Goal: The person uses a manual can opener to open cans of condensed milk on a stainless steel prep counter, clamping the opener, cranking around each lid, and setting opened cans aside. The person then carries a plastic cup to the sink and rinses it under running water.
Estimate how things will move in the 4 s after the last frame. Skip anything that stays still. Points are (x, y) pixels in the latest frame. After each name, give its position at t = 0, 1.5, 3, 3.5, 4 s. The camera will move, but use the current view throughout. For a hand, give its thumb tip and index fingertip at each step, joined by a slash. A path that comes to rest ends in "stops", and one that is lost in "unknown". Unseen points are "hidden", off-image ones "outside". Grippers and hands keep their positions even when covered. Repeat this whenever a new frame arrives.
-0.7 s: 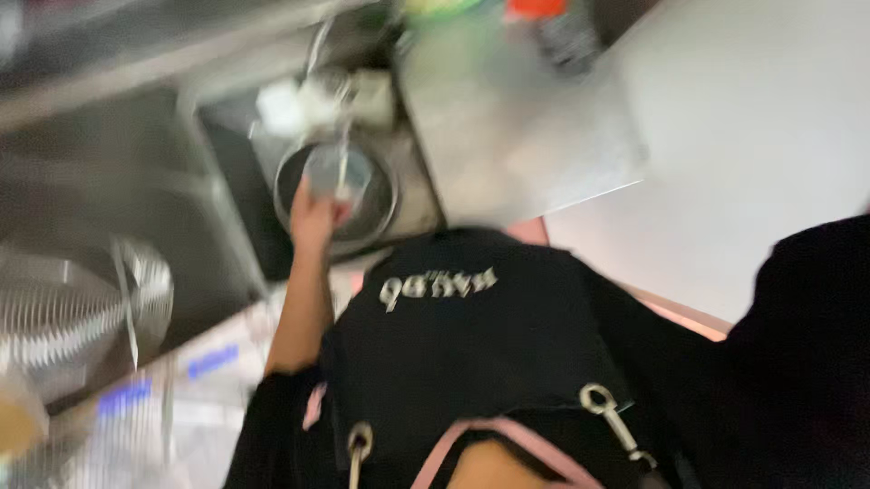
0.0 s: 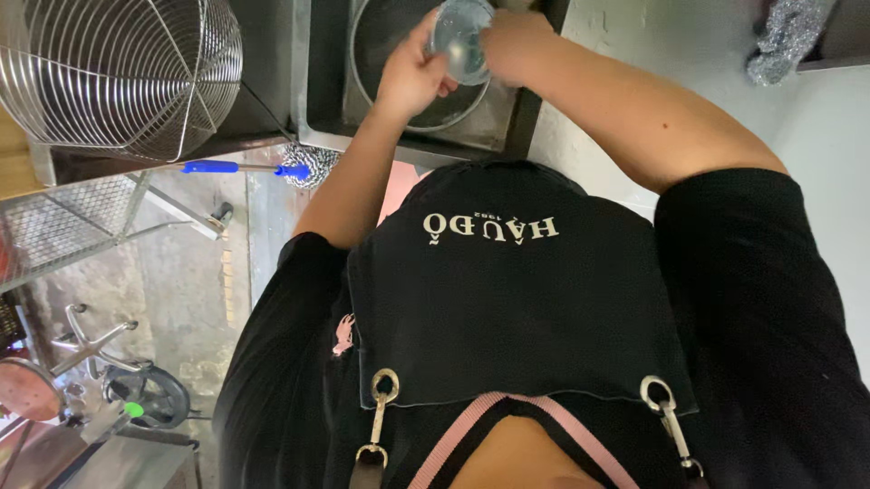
clear plastic measuring cup: (462, 39) (447, 80) outside outside (474, 22)
left hand: (444, 56)/(442, 8) (414, 72)/(414, 77) (481, 2)/outside outside (446, 38)/(446, 44)
right hand: (509, 59)/(505, 52) (838, 177)/(855, 136) outside outside unknown

